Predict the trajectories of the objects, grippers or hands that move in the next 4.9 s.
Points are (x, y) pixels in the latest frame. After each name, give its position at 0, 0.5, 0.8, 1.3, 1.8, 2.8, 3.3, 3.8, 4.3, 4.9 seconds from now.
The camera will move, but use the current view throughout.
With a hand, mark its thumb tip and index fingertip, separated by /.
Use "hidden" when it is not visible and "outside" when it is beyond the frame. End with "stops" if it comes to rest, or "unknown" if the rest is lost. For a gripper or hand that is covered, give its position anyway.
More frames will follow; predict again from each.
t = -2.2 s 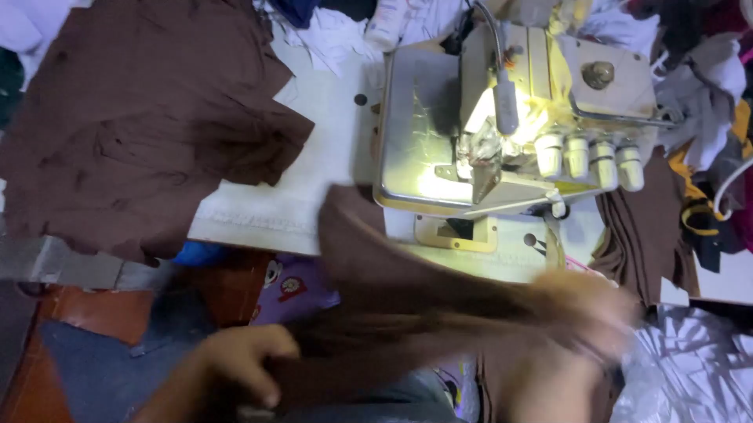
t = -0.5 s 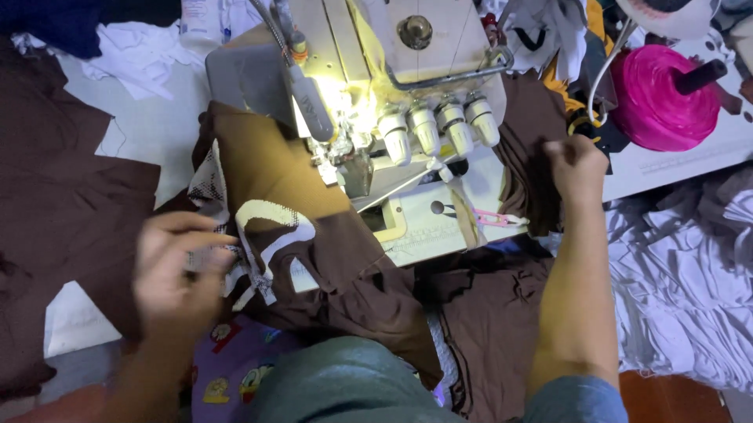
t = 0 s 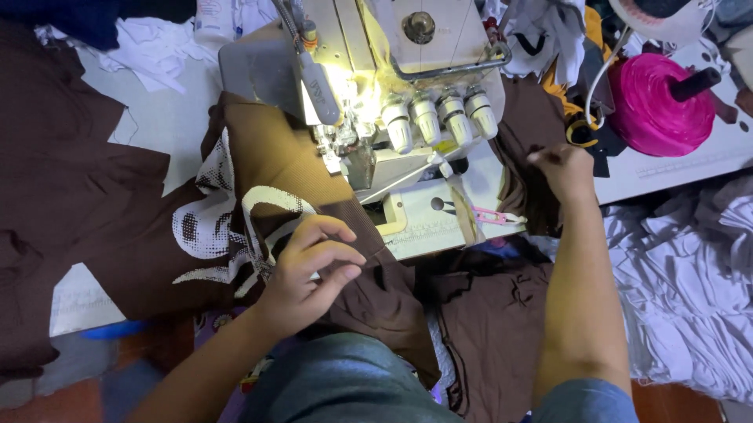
brown T-shirt with white print: (253, 229) (253, 229) (253, 229) (253, 229) (187, 243) (180, 238) (178, 234) (202, 230) (202, 229) (196, 224)
brown fabric sleeve piece: (529, 147) (538, 154) (455, 227) (333, 347) (279, 219) (270, 211) (269, 212) (300, 242) (307, 235) (305, 232)
left hand: (355, 266)/(360, 263) (373, 275)/(376, 275) (434, 239)/(450, 245) (313, 337)/(364, 310) (275, 170)/(253, 125) (262, 141)/(244, 120) (268, 145)/(263, 149) (334, 231)/(304, 172) (328, 229)/(313, 184) (319, 200)/(314, 164)
right hand: (535, 154)/(542, 158) (568, 142)/(565, 143) (460, 271)/(452, 272) (365, 338)/(355, 315) (325, 244)/(323, 244) (328, 234)/(326, 229) (328, 237)/(330, 232) (357, 278)/(385, 294) (359, 275)/(379, 296) (358, 261)/(378, 281)

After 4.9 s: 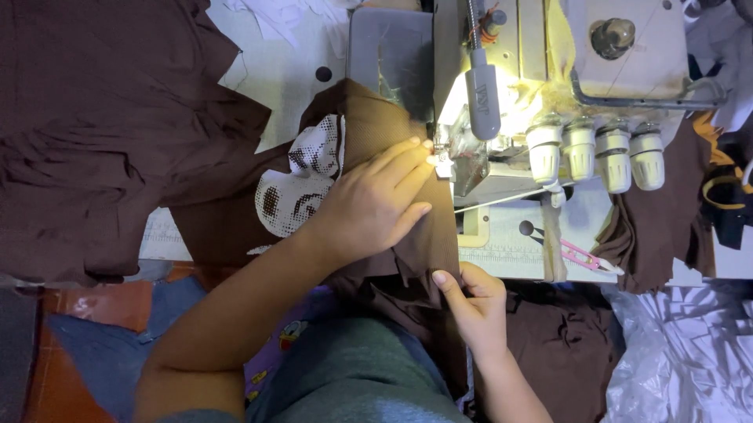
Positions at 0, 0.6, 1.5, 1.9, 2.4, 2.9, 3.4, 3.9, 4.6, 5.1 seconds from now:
brown T-shirt with white print: (294, 194) (319, 200) (301, 174) (315, 183) (318, 172) (306, 165) (231, 135) (259, 131) (283, 160) (283, 161)
brown fabric sleeve piece: (412, 241) (403, 205) (398, 219) (405, 221) (413, 177) (404, 178) (384, 194) (395, 173) stops
left hand: (425, 203)/(431, 164) (321, 209)/(308, 137) (361, 251)/(369, 243) (418, 327)/(414, 310) (402, 250)/(426, 248) (370, 258)/(374, 240) (103, 107)/(40, 76) (367, 185)/(373, 171) (406, 272)/(399, 277) (407, 269)/(421, 271)
right hand: (440, 273)/(456, 299) (443, 291)/(447, 299) (408, 302)/(401, 292) (421, 308)/(415, 328) (435, 250)/(428, 265) (440, 273)/(436, 281) (382, 313)/(376, 303) (407, 245)/(406, 241) (402, 283)/(403, 290) (413, 274)/(411, 287)

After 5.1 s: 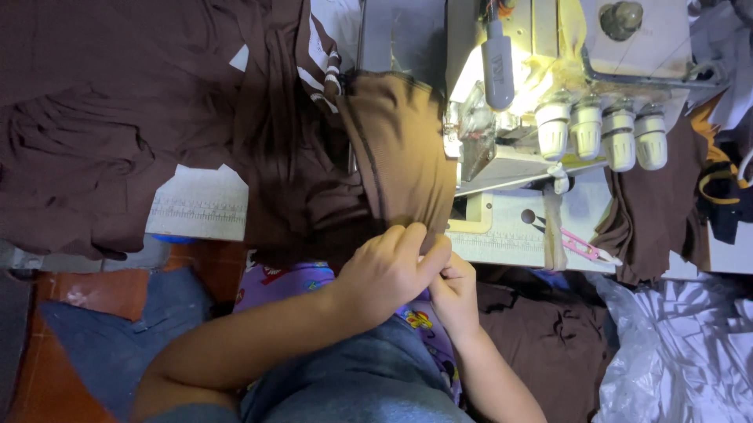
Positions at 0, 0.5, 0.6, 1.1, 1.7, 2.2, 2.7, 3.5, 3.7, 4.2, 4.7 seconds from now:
brown T-shirt with white print: (300, 135) (302, 147) (302, 145) (306, 152) (307, 145) (298, 136) (286, 131) (276, 185) (254, 203) (383, 409) outside
brown fabric sleeve piece: (406, 153) (405, 153) (406, 152) (402, 159) (404, 151) (392, 117) (377, 67) (349, 257) hidden hidden hidden
left hand: (417, 248)/(430, 250) (426, 277)/(439, 279) (423, 282)/(431, 286) (413, 280)/(421, 282) (387, 256)/(383, 241) (425, 263)/(466, 217) (412, 172)/(432, 147) (316, 233)/(361, 250) (287, 247)/(279, 241) (344, 260)/(358, 248) outside/(704, 391)
right hand: (419, 259)/(416, 271) (428, 252)/(421, 264) (424, 267)/(424, 278) (420, 290)/(415, 294) (425, 285)/(414, 279) (435, 250)/(431, 245) (447, 185)/(457, 169) (336, 372)/(317, 356) (410, 261)/(393, 257) (423, 308)/(427, 322) (549, 319)/(546, 305)

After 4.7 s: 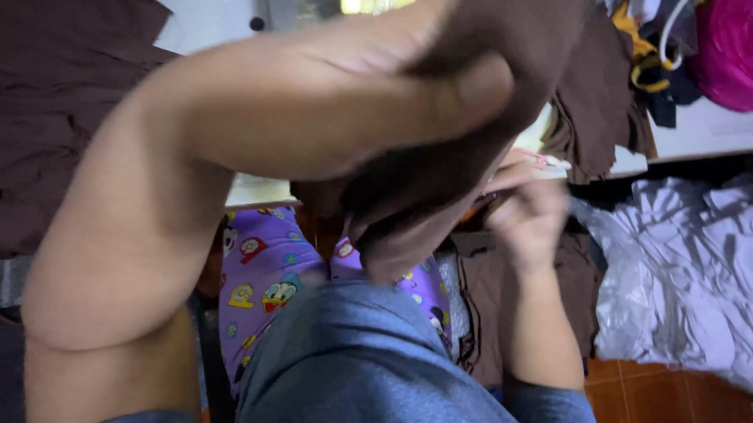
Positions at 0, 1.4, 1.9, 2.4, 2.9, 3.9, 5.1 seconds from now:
brown T-shirt with white print: (453, 141) (498, 298) stops
brown T-shirt with white print: (59, 82) (59, 82) (59, 82) (26, 67) (125, 97) (367, 175) (368, 203)
left hand: (492, 86)/(513, 108) (418, 262)/(427, 260) (73, 55)/(76, 37) outside (127, 133)/(137, 115) (160, 122)/(174, 110) (314, 225)/(318, 195)
right hand: (484, 196)/(486, 191) (469, 376)/(471, 365) unknown

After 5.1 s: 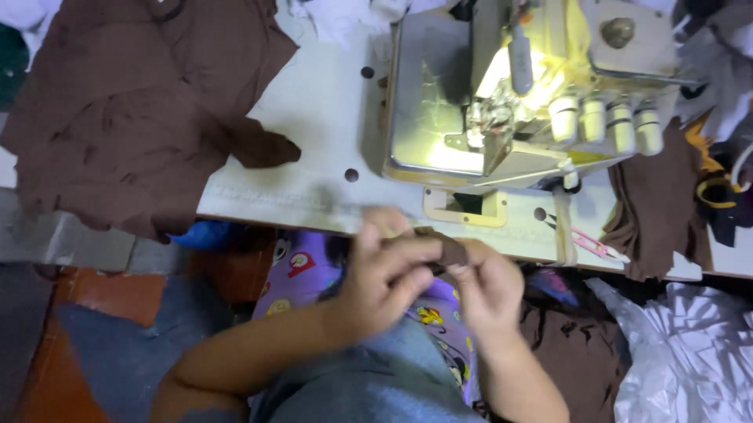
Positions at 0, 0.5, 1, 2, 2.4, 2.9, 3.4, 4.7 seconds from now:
brown T-shirt with white print: (445, 253) (483, 293) (329, 213) (383, 183) (372, 168) (372, 168) (372, 168) (334, 149)
brown fabric sleeve piece: (659, 200) (659, 200) (659, 200) (659, 200) (655, 181) (548, 248) (435, 234) (420, 180)
left hand: (430, 272)/(440, 247) (399, 319)/(418, 303) (75, 9)/outside (431, 80)/(439, 53) (363, 189)/(362, 179) (517, 244)/(535, 252) (439, 221)/(440, 209) (438, 110)/(434, 96)
right hand: (448, 258)/(449, 261) (542, 274)/(542, 263) (560, 341)/(579, 296) (540, 280)/(537, 274) (648, 212)/(652, 211) (550, 289)/(539, 283) (461, 251)/(474, 265) (426, 209)/(423, 211)

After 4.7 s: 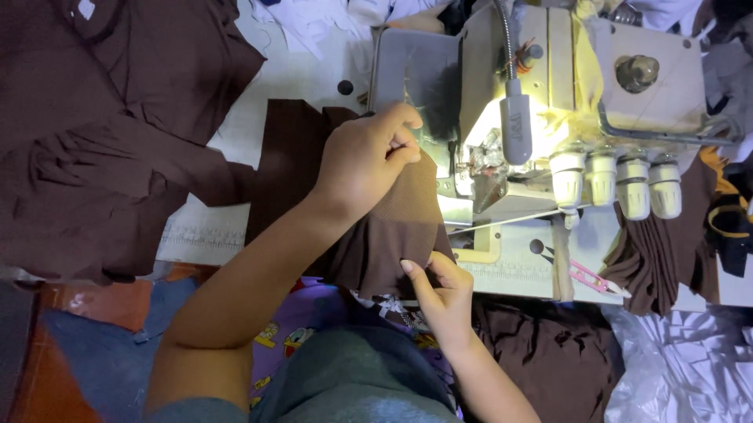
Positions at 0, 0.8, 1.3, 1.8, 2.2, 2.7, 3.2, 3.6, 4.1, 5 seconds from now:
brown T-shirt with white print: (306, 182) (316, 188) (314, 192) (317, 198) (313, 195) (316, 190) (311, 176) (332, 197) (314, 156) (319, 171)
brown fabric sleeve piece: (400, 223) (421, 270) (418, 264) (431, 261) (432, 259) (425, 252) (416, 239) (400, 207) (419, 226) (425, 220)
left hand: (419, 151)/(413, 137) (445, 255)/(438, 187) (429, 238)/(430, 189) (444, 237)/(448, 192) (441, 211)/(453, 180) (444, 196)/(452, 168) (435, 174)/(444, 141) (281, 220)/(314, 220) (382, 254)/(404, 224) (429, 309)/(422, 319)
right hand: (406, 261)/(402, 263) (443, 302)/(445, 316) (443, 302)/(446, 319) (459, 305)/(463, 322) (460, 295)/(459, 307) (461, 288)/(458, 298) (454, 289)/(452, 296) (436, 303)/(432, 288) (399, 324)/(396, 302) (429, 311)/(421, 302)

